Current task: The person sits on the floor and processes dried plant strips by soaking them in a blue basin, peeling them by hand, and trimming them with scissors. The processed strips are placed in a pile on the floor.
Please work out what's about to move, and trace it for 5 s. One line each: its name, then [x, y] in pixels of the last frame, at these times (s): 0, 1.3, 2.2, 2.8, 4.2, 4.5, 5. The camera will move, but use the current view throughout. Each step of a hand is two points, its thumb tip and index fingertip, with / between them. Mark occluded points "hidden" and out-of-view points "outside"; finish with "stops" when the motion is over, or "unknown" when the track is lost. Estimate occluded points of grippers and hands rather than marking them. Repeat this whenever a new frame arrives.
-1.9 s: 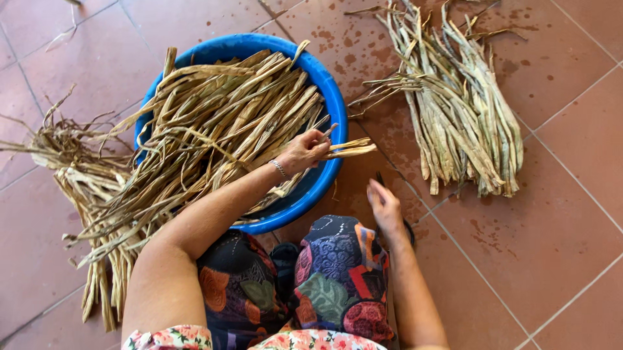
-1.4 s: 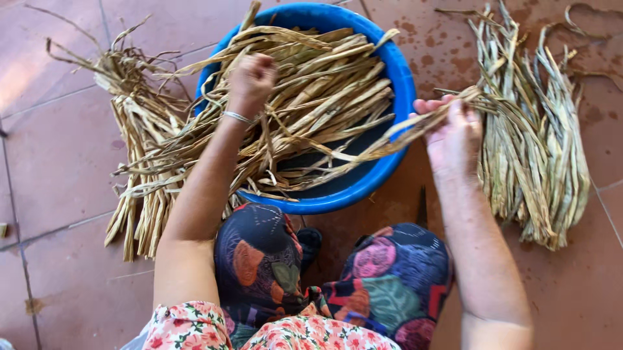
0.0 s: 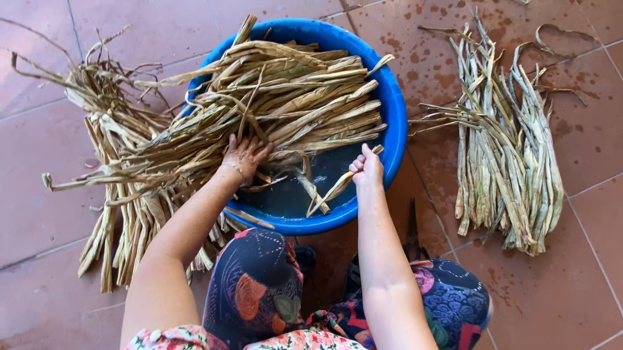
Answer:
small bunch of dried plant strips: [326, 197] [345, 177] [344, 174] [330, 182] [335, 203] [337, 206] [327, 202]
left hand: [248, 172]/[268, 146] [352, 134]/[351, 147] [308, 189]/[301, 193] [266, 171]/[269, 168] [307, 172]/[305, 170] [306, 181]/[313, 174] [304, 173]/[302, 173]
right hand: [365, 144]/[367, 155] [367, 117]/[359, 121] [456, 131]/[451, 133] [410, 118]/[404, 119] [376, 143]/[368, 145] [354, 147]/[362, 145] [338, 150]/[344, 146]

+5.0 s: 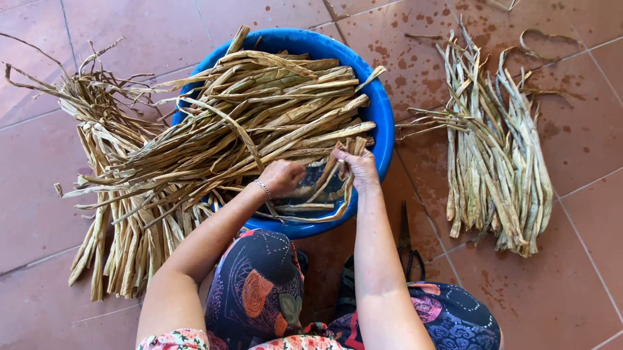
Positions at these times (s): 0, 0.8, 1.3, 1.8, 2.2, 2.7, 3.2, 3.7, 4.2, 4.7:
small bunch of dried plant strips: [326, 204] [342, 194] [341, 175] [339, 175] [341, 178] [316, 208] [317, 203] [325, 200] [336, 180] [336, 177]
left hand: [303, 176]/[301, 176] [354, 141]/[355, 144] [337, 173]/[330, 186] [295, 186]/[291, 194] [264, 199]/[261, 202] [309, 183]/[317, 169] [304, 178]/[301, 181] [346, 155]/[345, 165] [335, 174]/[332, 182] [317, 182]/[313, 190]
right hand: [336, 153]/[342, 149] [360, 134]/[352, 132] [407, 133]/[398, 135] [464, 139]/[460, 140] [488, 129]/[472, 133] [344, 156]/[348, 164] [353, 150]/[354, 152] [358, 142]/[350, 144] [407, 129]/[400, 132] [459, 119]/[453, 119]

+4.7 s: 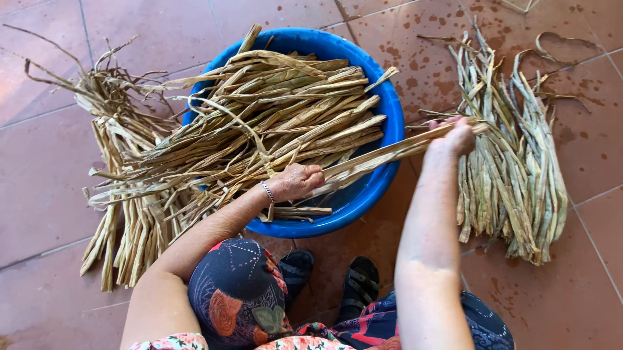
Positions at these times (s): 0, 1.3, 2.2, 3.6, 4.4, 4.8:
small bunch of dried plant strips: [341, 175] [326, 185] [366, 128] [368, 166] [382, 82] [372, 123]
left hand: [322, 180]/[318, 187] [284, 200]/[297, 183] [375, 149]/[368, 147] [304, 191]/[304, 190] [264, 76]/[269, 72] [277, 98]/[271, 101]
right hand: [468, 120]/[462, 120] [343, 147]/[347, 145] [472, 26]/[452, 41] [416, 118]/[422, 115] [590, 71]/[572, 74] [518, 85]/[512, 84]

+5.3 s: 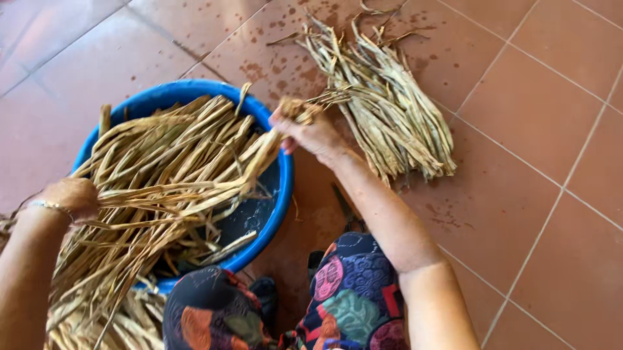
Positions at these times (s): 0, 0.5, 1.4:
small bunch of dried plant strips: [200, 194] [367, 15] [382, 90]
left hand: [101, 192]/[98, 188] [275, 75]/[280, 48] [274, 204]/[277, 196]
right hand: [277, 114]/[278, 117] [455, 58]/[445, 54] [399, 154]/[400, 150]

